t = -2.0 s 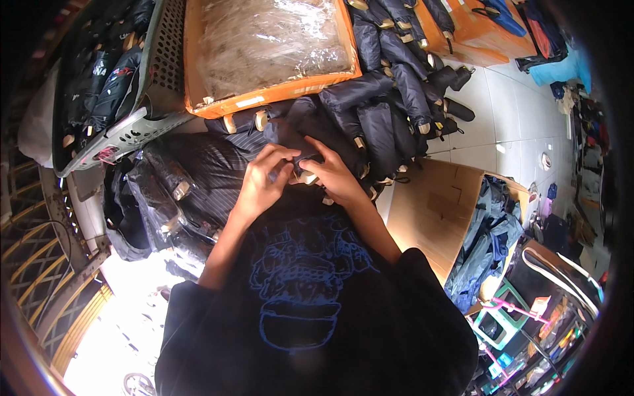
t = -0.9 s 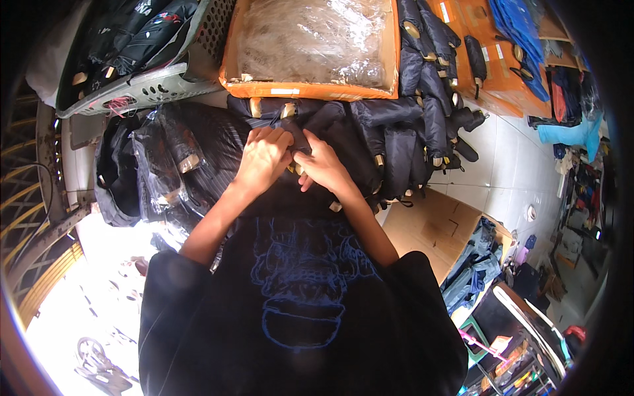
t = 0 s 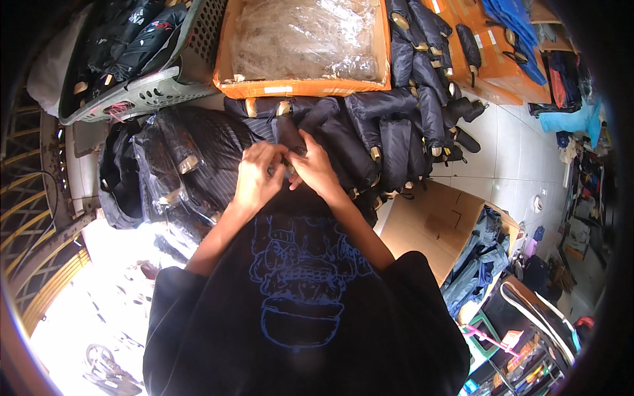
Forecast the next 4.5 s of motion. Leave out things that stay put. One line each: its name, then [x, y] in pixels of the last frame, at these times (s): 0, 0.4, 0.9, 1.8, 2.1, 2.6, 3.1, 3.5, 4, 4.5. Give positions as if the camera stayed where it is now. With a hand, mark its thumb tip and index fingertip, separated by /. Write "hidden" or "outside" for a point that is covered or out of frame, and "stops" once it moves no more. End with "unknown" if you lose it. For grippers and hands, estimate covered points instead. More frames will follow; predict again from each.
folded black umbrella in fabric cover: [289, 141] [290, 144] [279, 130] [337, 136] [363, 148] [381, 155] [386, 130] [397, 145] [373, 146] [365, 140]
clear plastic sleeve: hidden hidden hidden hidden hidden [351, 49] [320, 89] [339, 86] [321, 75] [333, 108]
left hand: [278, 162]/[282, 152] [282, 165]/[283, 155] [256, 139]/[268, 135] [340, 173]/[320, 129] [325, 76]/[323, 75] [355, 53]/[359, 52] [328, 90]/[327, 83] [301, 55]/[304, 51] [280, 31]/[281, 32] [322, 137]/[307, 115]
right hand: [286, 155]/[300, 133] [288, 162]/[294, 147] [295, 164]/[295, 141] [350, 134]/[326, 121] [384, 134]/[354, 131] [390, 150]/[376, 128] [402, 129]/[368, 108] [414, 140]/[385, 120] [389, 138]/[361, 122] [378, 128]/[352, 126]

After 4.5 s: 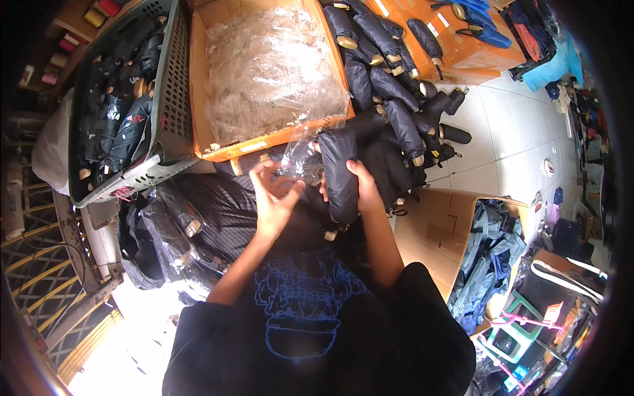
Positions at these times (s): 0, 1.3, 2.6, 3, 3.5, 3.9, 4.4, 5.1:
folded black umbrella in fabric cover: [340, 174] [330, 207] [327, 189] [333, 186] [334, 184] [330, 185] [321, 188] [305, 189]
clear plastic sleeve: [302, 153] [300, 157] [279, 149] [272, 150] [273, 138] [304, 156] [254, 130] [261, 126]
left hand: [299, 182]/[281, 166] [305, 175]/[303, 171] [310, 175]/[306, 170] [315, 188]/[315, 178] [319, 186]/[319, 174] [289, 180]/[286, 176] [314, 173]/[311, 159] [297, 177]/[296, 167]
right hand: [348, 160]/[326, 164] [337, 219]/[326, 188] [320, 208]/[331, 163] [321, 206]/[333, 159] [320, 207]/[340, 160] [322, 210]/[348, 160] [313, 219]/[335, 169] [308, 225]/[316, 190]

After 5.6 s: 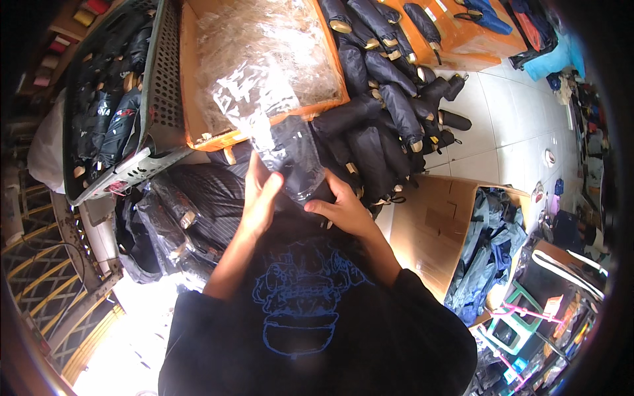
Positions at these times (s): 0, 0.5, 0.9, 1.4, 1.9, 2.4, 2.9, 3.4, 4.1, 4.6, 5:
folded black umbrella in fabric cover: [294, 160] [270, 144] [271, 141] [268, 165] [219, 224] [206, 290] [208, 289] [207, 292] hidden hidden hidden
clear plastic sleeve: [269, 129] [267, 140] [271, 141] [269, 168] [218, 224] [204, 291] [206, 290] [206, 292] hidden hidden hidden
folded black umbrella in fabric cover: hidden hidden hidden hidden hidden hidden hidden hidden [326, 163] [322, 165] [304, 159]
left hand: [287, 176]/[279, 144] [289, 161]/[291, 154] [295, 170]/[297, 162] [270, 175]/[267, 164] [209, 237]/[199, 227] [196, 296]/[192, 296] [197, 286]/[187, 293] [185, 299]/[184, 298] [192, 221]/[179, 213] [321, 212]/[305, 159] [306, 201]/[293, 166]
right hand: [300, 208]/[305, 171] [294, 196]/[307, 155] [295, 180]/[309, 156] [305, 206]/[300, 198] [230, 233]/[219, 215] [235, 240]/[226, 233] [248, 222]/[242, 216] [252, 214]/[246, 207] [307, 178]/[310, 142] [317, 126]/[305, 134] [301, 138]/[290, 135]

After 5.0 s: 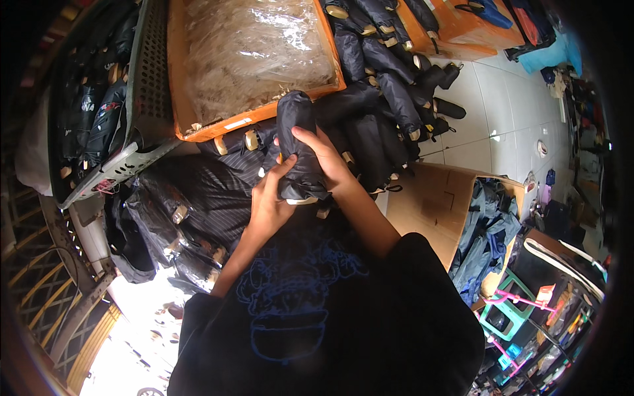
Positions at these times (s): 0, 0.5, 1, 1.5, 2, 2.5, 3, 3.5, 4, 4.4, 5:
folded black umbrella in fabric cover: [298, 147] [287, 132] [294, 133] [282, 145] [289, 136] [288, 134] [297, 128] [282, 139] [282, 137] [282, 131] [281, 130]
left hand: [302, 191]/[290, 155] [291, 184]/[262, 164] [294, 181]/[279, 169] [278, 184]/[279, 167] [281, 173]/[277, 161] [279, 172]/[278, 163] [283, 164]/[282, 157] [284, 176]/[287, 167] [282, 170]/[282, 166] [278, 167]/[274, 153] [271, 168]/[269, 158]
right hand: [298, 126]/[286, 122] [298, 120]/[290, 110] [312, 120]/[292, 123] [284, 192]/[294, 124] [280, 181]/[311, 117] [281, 180]/[312, 116] [289, 169]/[323, 112] [286, 176]/[297, 129] [286, 169]/[294, 129] [285, 168]/[304, 124] [283, 166]/[302, 122]

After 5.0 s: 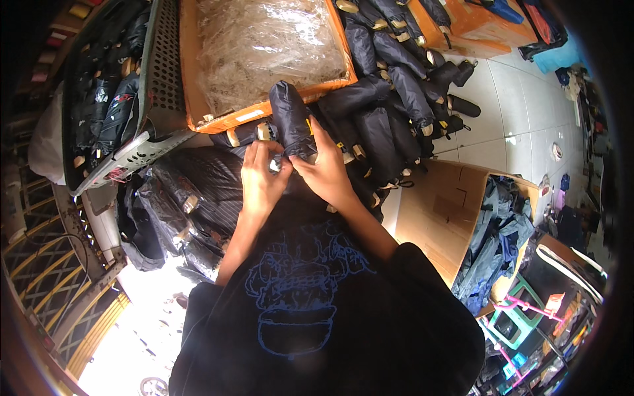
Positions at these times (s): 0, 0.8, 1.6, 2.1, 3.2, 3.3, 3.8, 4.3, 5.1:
folded black umbrella in fabric cover: [293, 124] [298, 123] [299, 124] [303, 121] [288, 130] [290, 129] [296, 129] [287, 136] [282, 174]
left hand: [281, 160]/[279, 150] [289, 154]/[287, 146] [303, 160]/[295, 151] [287, 157]/[288, 149] [294, 157]/[290, 151] [296, 159]/[291, 152] [288, 159]/[283, 151] [294, 174]/[292, 171] [283, 198]/[277, 186]
right hand: [293, 158]/[312, 115] [298, 152]/[310, 115] [304, 157]/[312, 121] [301, 155]/[322, 115] [299, 159]/[298, 130] [301, 159]/[301, 132] [295, 158]/[309, 126] [302, 163]/[308, 131] [302, 183]/[301, 176]

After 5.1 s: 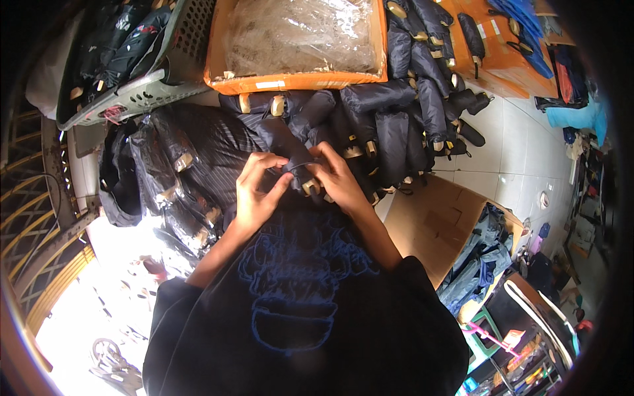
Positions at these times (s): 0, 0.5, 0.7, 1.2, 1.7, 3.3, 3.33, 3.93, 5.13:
folded black umbrella in fabric cover: [290, 151] [286, 162] [273, 162] [304, 144] [328, 105] [316, 162] [315, 163] [306, 175] [305, 172]
left hand: [287, 176]/[284, 162] [301, 192]/[288, 153] [283, 181]/[277, 150] [291, 180]/[305, 168] [306, 142]/[328, 129] [284, 187]/[310, 174] [282, 190]/[309, 177] [290, 202]/[308, 195] [295, 177]/[299, 170]
right hand: [308, 165]/[308, 158] [306, 163]/[298, 151] [295, 166]/[284, 151] [329, 157]/[322, 140] [344, 131]/[348, 113] [329, 181]/[336, 176] [328, 184]/[335, 178] [321, 200]/[325, 196] [316, 186]/[321, 181]

